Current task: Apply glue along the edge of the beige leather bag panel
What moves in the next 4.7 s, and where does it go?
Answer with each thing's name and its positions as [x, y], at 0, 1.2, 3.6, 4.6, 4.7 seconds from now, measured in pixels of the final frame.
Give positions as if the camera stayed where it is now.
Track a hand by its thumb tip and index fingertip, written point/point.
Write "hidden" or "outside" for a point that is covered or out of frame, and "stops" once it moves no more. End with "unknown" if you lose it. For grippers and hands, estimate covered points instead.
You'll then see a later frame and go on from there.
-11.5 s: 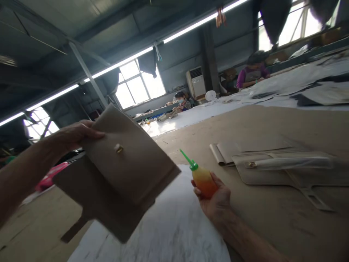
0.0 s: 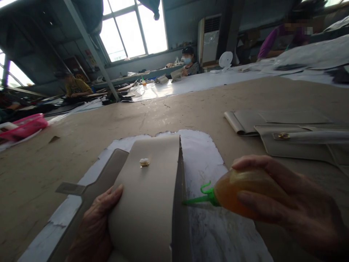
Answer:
glue bottle with green nozzle: [248, 194] hidden [309, 192] [293, 196] [289, 188]
beige leather bag panel with gold clasp: [145, 195] [142, 207] hidden hidden hidden

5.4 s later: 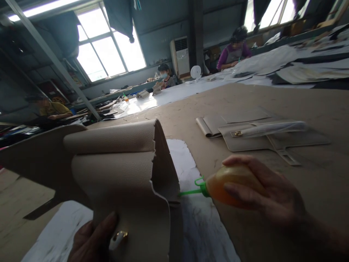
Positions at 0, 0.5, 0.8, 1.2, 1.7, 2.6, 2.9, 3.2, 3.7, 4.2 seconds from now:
glue bottle with green nozzle: [233, 186] [233, 186] [233, 184] [234, 183] [231, 182] [240, 191] [245, 190] [238, 193] [236, 192] [237, 197]
right hand: [223, 182]/[225, 167] [225, 175]/[225, 165] [226, 173]/[226, 162] [226, 168]/[224, 162] [222, 170]/[221, 164] [226, 185]/[227, 167] [228, 183]/[232, 165] [224, 186]/[227, 170] [223, 187]/[224, 172] [224, 192]/[224, 176]

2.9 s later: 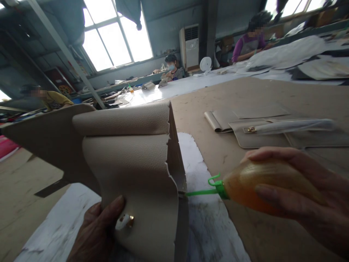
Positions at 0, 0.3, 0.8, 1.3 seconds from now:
glue bottle with green nozzle: [266, 188] [256, 190] [254, 189] [254, 195]
left hand: [128, 194]/[125, 197] [128, 193]/[125, 198] [130, 197]/[125, 200] [130, 203]/[123, 203]
right hand: [247, 178]/[250, 160] [241, 182]/[243, 165] [239, 183]/[239, 167] [239, 187]/[238, 171]

